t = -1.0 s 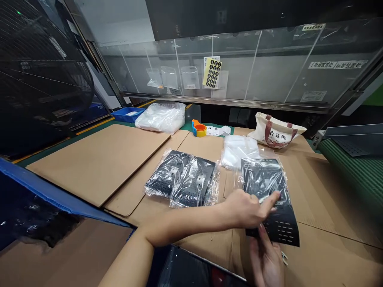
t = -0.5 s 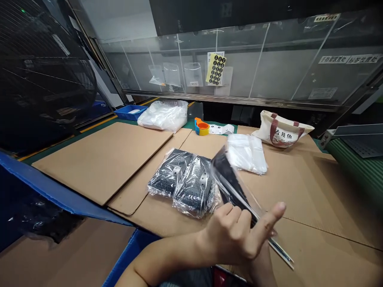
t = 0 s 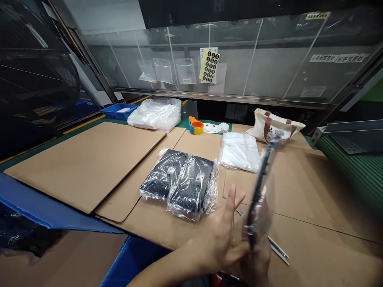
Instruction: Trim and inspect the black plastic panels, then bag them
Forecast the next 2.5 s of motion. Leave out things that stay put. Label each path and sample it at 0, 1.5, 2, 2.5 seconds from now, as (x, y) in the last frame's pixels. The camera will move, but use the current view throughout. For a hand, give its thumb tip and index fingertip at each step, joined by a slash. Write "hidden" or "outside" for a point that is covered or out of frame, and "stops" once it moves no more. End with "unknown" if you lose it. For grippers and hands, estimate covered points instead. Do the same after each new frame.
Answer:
black plastic panel: hidden outside outside (361, 148)
left hand: (263, 256)/(242, 194) (146, 194)/(139, 210) (151, 210)/(151, 216) unknown

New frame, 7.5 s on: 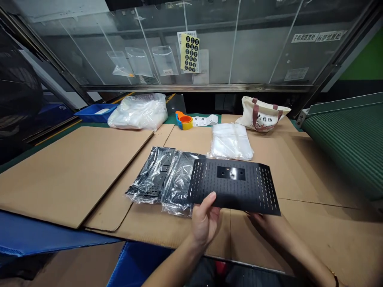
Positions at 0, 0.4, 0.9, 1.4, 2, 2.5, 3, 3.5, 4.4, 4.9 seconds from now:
black plastic panel: (233, 185) (244, 175) (250, 179) (251, 174) (250, 175) (250, 174) (251, 177) (257, 178) (255, 180) (251, 177)
left hand: (214, 191)/(213, 182) (224, 185)/(228, 172) (212, 181)/(222, 173) (213, 178)/(212, 166) (214, 177)/(212, 168) (221, 184)/(211, 170) (222, 188)/(210, 169) (224, 196)/(210, 175) (228, 202)/(210, 179) (226, 197)/(206, 177)
right hand: (252, 204)/(250, 203) (277, 170)/(266, 170) (281, 173)/(269, 173) (287, 170)/(270, 168) (299, 175)/(265, 172) (283, 172)/(271, 174) (273, 178)/(274, 166) (285, 178)/(294, 167) (269, 180)/(286, 168) (269, 179)/(284, 165)

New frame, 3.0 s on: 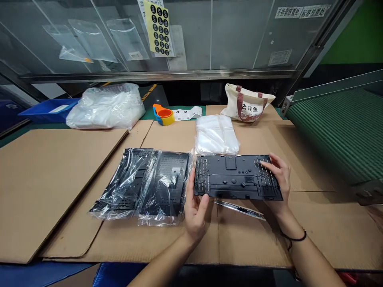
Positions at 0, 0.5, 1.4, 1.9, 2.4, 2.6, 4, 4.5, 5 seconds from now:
black plastic panel: (237, 177) (243, 178) (241, 180) (237, 178) (234, 176) (228, 182) (258, 141) (268, 142) (270, 143)
left hand: (205, 193)/(191, 172) (208, 201)/(190, 180) (213, 207)/(191, 186) (211, 202)/(186, 183) (211, 197)/(185, 177) (210, 202)/(186, 179) unknown
right hand: (260, 176)/(260, 162) (272, 174)/(281, 163) (256, 178)/(273, 164) (256, 177)/(271, 161) (259, 176)/(272, 161) (255, 177)/(250, 174) (268, 164)/(269, 159) (275, 163)/(275, 159) (278, 160)/(277, 160)

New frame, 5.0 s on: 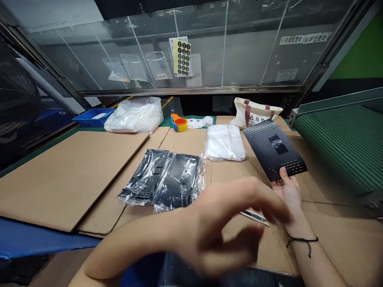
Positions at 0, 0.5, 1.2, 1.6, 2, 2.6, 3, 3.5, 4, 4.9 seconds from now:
black plastic panel: (274, 150) (271, 154) (271, 154) (259, 153) (246, 159) (260, 153) (253, 158) (251, 189) (245, 201) (236, 197)
clear plastic bag: hidden (225, 140) (227, 141) (221, 139) (224, 140) (220, 137) (213, 115) (216, 158) (222, 169) (216, 170)
left hand: (255, 215)/(288, 216) (230, 152)/(237, 149) (225, 151)/(223, 150) (226, 148)/(224, 147) (225, 138)/(223, 138) (212, 127)/(210, 130) (198, 108)/(204, 115) (222, 149)/(215, 159) (223, 163)/(223, 158) (231, 180)/(241, 165)
right hand: (280, 166)/(281, 167) (277, 167)/(277, 168) (277, 167)/(275, 168) (266, 169)/(264, 167) (254, 175)/(252, 178) (264, 169)/(260, 171) (258, 171)/(257, 174) (283, 200)/(277, 198) (259, 222)/(258, 220) (242, 225)/(245, 225)

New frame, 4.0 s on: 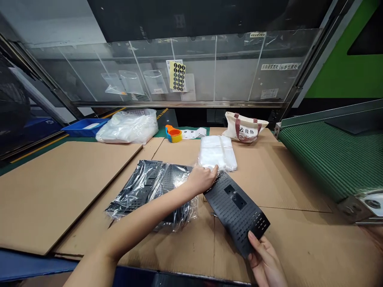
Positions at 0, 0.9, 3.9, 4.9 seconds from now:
black plastic panel: (236, 211) (225, 209) (135, 189) (139, 179)
clear plastic bag: (214, 180) (206, 182) (134, 193) (137, 181)
left hand: (214, 173)/(215, 169) (222, 191)/(231, 176) (128, 181)/(127, 184) (225, 239)/(230, 226)
right hand: (249, 233)/(249, 232) (233, 237)/(236, 237) (211, 235)/(206, 233) outside

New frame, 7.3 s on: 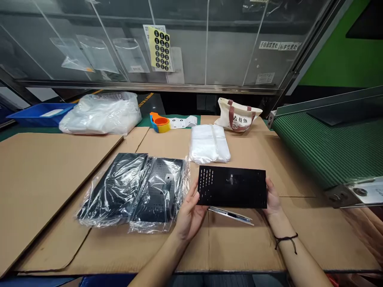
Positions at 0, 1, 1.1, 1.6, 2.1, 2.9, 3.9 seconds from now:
left hand: (199, 192)/(197, 176) (217, 220)/(196, 183) (217, 221)/(196, 182) (213, 211)/(196, 183) (211, 208)/(194, 181) (207, 197)/(196, 177) unknown
right hand: (264, 178)/(254, 177) (268, 180)/(258, 177) (266, 179)/(256, 178) (267, 179)/(255, 179) (270, 181)/(251, 179) (271, 183)/(249, 180) (252, 188)/(262, 178)

